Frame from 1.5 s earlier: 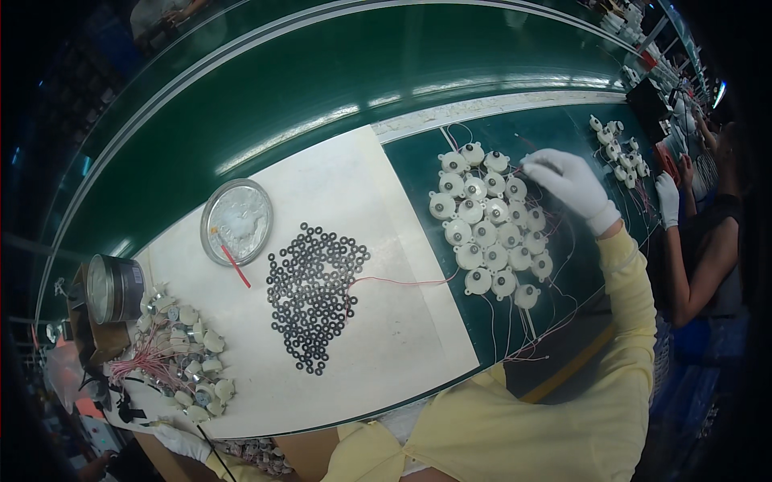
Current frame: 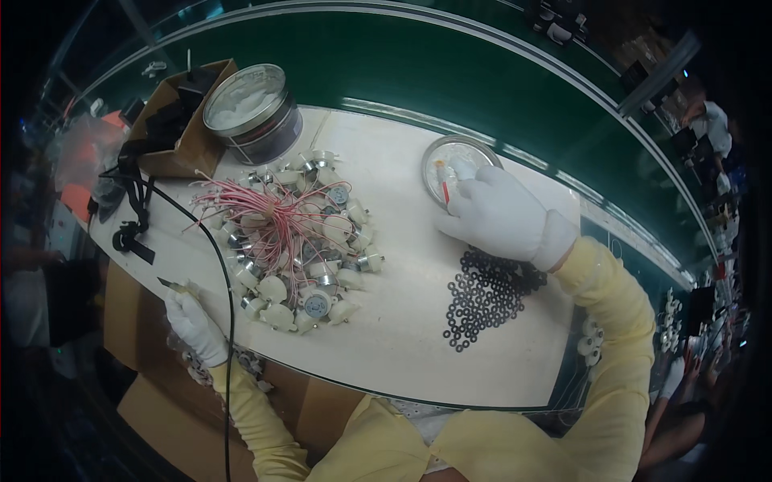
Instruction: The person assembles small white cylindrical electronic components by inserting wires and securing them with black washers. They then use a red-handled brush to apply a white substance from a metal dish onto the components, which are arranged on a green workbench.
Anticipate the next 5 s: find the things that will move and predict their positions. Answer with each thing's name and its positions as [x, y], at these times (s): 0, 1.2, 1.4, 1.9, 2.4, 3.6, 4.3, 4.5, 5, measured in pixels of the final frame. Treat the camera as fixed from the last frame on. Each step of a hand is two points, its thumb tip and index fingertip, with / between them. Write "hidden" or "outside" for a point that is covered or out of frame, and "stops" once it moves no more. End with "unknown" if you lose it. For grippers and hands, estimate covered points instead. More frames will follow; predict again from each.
red-handled brush: [445, 192] [519, 183] [521, 182] [515, 178] [521, 180] [563, 190] [641, 272] [633, 270] [632, 270]
left hand: [180, 293]/[181, 278] [175, 297]/[176, 283] [175, 297]/[176, 283] [175, 297]/[175, 283] [176, 296]/[177, 283] [172, 293]/[170, 281] [155, 284]/[147, 277] stops
right hand: [468, 223]/[462, 221] [526, 176]/[515, 175] [526, 175]/[518, 174] [522, 168]/[512, 170] [528, 170]/[517, 171] [599, 162]/[571, 172] [655, 269]/[644, 262] [645, 267]/[634, 262] [644, 268]/[633, 262]

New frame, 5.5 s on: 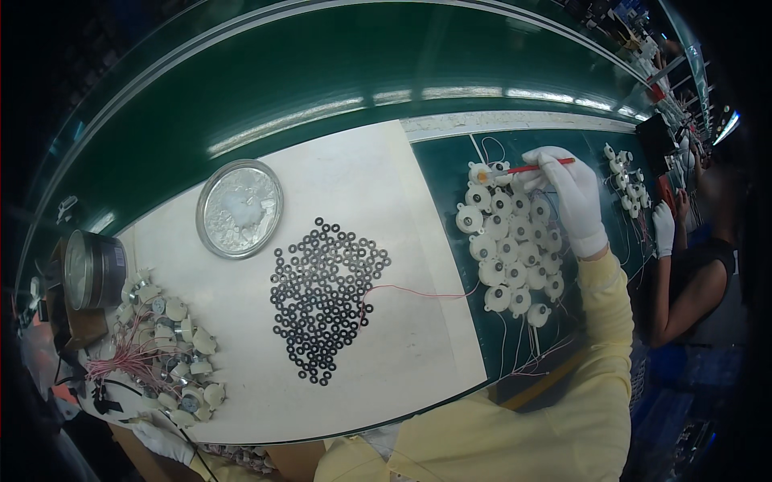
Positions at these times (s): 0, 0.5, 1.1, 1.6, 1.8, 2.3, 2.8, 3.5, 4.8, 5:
red-handled brush: [525, 169] [536, 170] [544, 161] [541, 163] [539, 162] [550, 164] [560, 173] [567, 180] [521, 192] [519, 192]
right hand: [546, 157]/[527, 156] [559, 160]/[541, 155] [565, 152]/[547, 147] [563, 154]/[545, 149] [562, 155]/[544, 150] [573, 157]/[555, 152] [583, 167]/[564, 162] [590, 176]/[572, 169] [544, 185]/[522, 180] [541, 184]/[520, 179]

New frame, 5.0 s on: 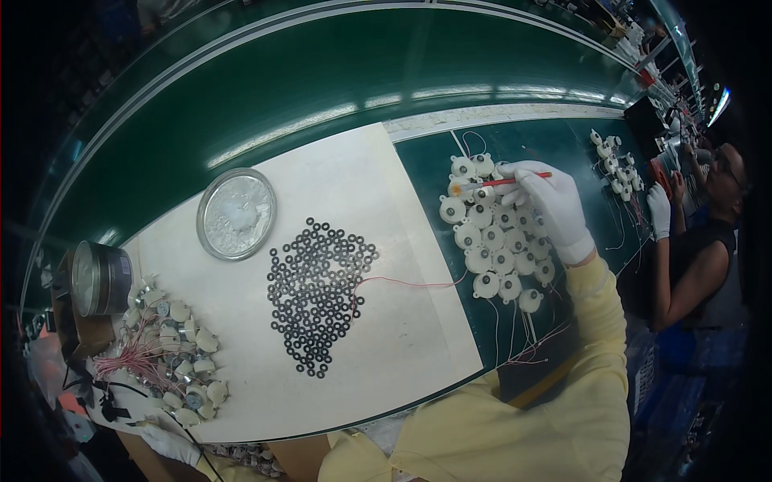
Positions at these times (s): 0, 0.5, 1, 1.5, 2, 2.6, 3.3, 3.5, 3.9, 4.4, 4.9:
red-handled brush: [501, 182] [506, 185] [524, 183] [524, 189] [543, 190] [542, 184] [541, 194] [543, 196] [540, 195] [563, 197] [557, 206]
right hand: [522, 172]/[501, 169] [528, 175]/[508, 171] [547, 172]/[528, 171] [547, 178]/[528, 178] [565, 180]/[546, 178] [564, 170]/[543, 169] [561, 188]/[545, 182] [563, 192]/[548, 186] [559, 192]/[544, 185] [583, 195]/[566, 187] [577, 201]/[561, 195]

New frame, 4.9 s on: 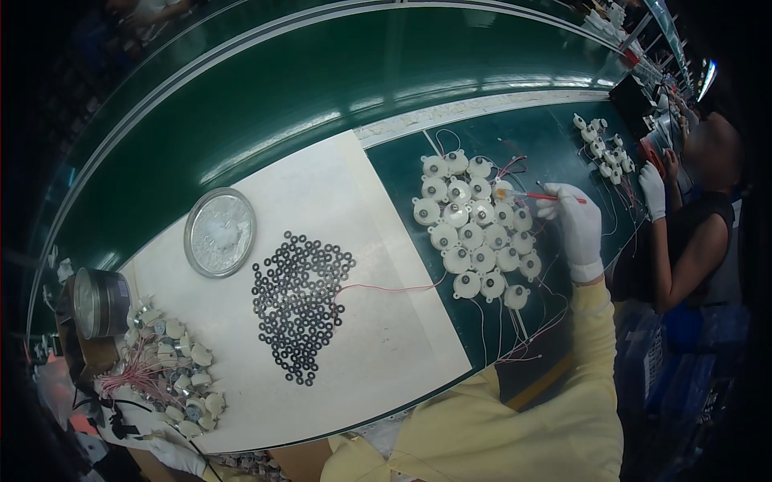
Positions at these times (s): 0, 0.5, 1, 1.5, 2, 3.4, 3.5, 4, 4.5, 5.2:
red-handled brush: [542, 196] [544, 200] [497, 215] [464, 220] [472, 216] [249, 218] [247, 219] [251, 223] [241, 227] [231, 231]
left hand: [154, 435]/[147, 437] [153, 436]/[148, 436] [154, 437]/[150, 435] [157, 439]/[151, 436] [157, 438]/[152, 437] [169, 440]/[163, 431] stops
right hand: [562, 189]/[545, 185] [568, 195]/[551, 189] [515, 223]/[506, 204] [477, 232]/[472, 213] [490, 222]/[480, 205] [246, 215]/[248, 205] [244, 215]/[246, 204] [247, 219]/[249, 211] [236, 223]/[238, 214] [221, 227]/[229, 223]

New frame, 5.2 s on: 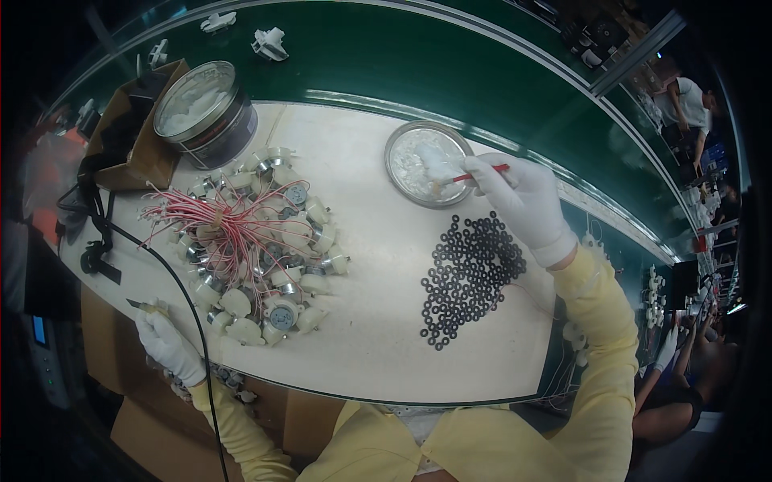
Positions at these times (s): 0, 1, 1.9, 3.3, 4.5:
red-handled brush: [468, 176] [625, 295] [611, 287] [610, 294] [614, 317]
left hand: [150, 314]/[148, 299] [134, 302]/[126, 296] [124, 301]/[117, 294] [126, 298]/[117, 295] [124, 295]/[114, 289]
right hand: [470, 167]/[465, 167] [643, 295]/[632, 288] [626, 285]/[616, 278] [625, 296]/[616, 288] [628, 320]/[619, 311]

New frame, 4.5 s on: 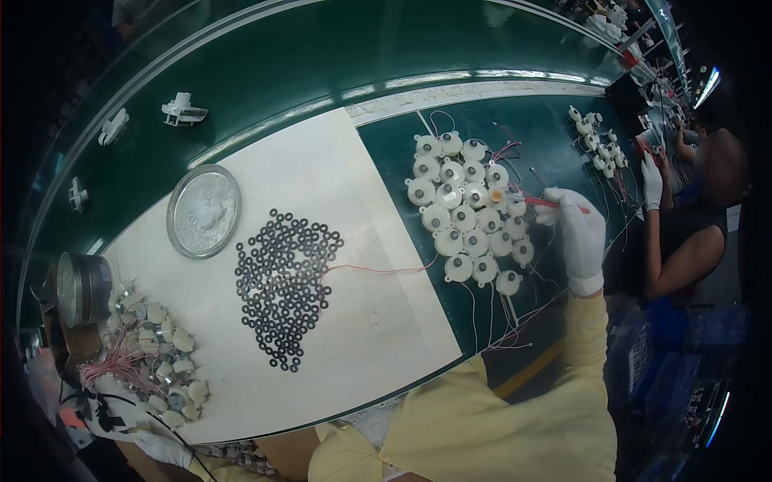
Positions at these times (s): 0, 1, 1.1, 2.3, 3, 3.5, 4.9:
red-handled brush: [540, 202] [544, 210] [549, 210] [563, 215] [473, 252] [477, 254] [482, 255]
right hand: [562, 197]/[545, 190] [566, 205]/[549, 199] [571, 206]/[554, 199] [585, 217]/[567, 207] [486, 279]/[475, 260] [494, 284]/[484, 266] [497, 284]/[487, 265]

